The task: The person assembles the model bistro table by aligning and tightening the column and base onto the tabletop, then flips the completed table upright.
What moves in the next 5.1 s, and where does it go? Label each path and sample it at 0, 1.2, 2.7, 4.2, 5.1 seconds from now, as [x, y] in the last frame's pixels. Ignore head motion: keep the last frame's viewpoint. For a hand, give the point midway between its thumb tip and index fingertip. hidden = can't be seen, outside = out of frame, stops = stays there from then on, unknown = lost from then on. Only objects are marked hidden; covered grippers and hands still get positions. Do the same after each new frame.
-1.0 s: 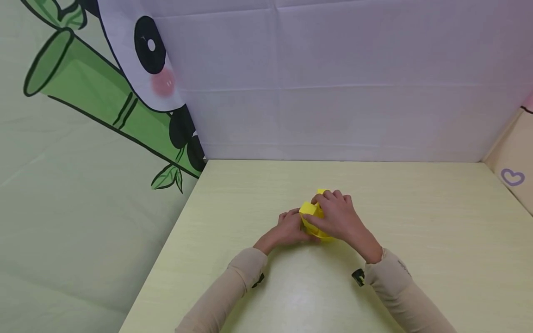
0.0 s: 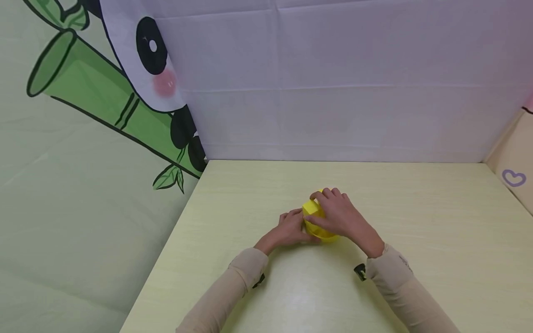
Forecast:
yellow block-shaped table leg: [311, 210] [315, 209] [320, 217] [312, 220] [308, 218]
right hand: [302, 209] [309, 208] [316, 217] [307, 223] [301, 217]

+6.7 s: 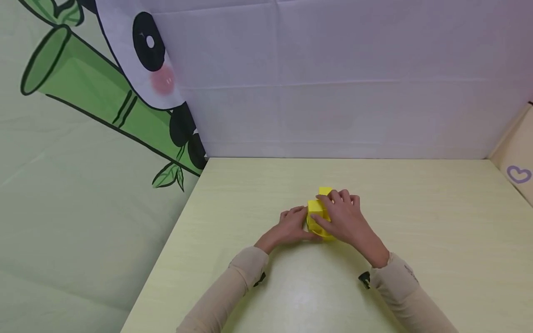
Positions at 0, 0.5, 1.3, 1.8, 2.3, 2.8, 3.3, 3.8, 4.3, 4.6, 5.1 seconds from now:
yellow block-shaped table leg: [315, 209] [317, 214] [320, 217] [318, 219] [315, 220] stops
right hand: [308, 208] [311, 209] [314, 217] [310, 218] [309, 220] [310, 222] [303, 217] [303, 217] [303, 217] [307, 210] [345, 212]

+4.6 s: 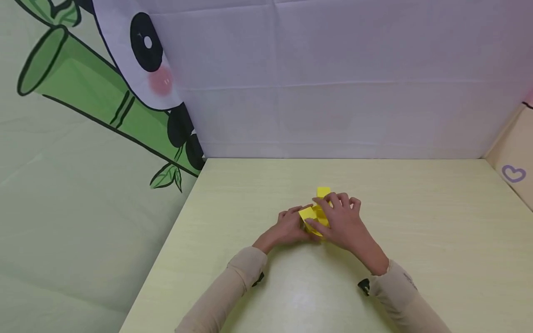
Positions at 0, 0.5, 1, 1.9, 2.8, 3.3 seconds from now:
yellow block-shaped table leg: [308, 216] [310, 219] [310, 219] [316, 208] [316, 195] hidden
round yellow tabletop with legs: [322, 223] [325, 223] [324, 224] [330, 222] [334, 218] [335, 211]
left hand: [311, 225] [307, 222] [306, 222] [311, 218] [308, 214] [313, 209]
right hand: [305, 210] [342, 211] [330, 231] [332, 228] [344, 216] [340, 209]

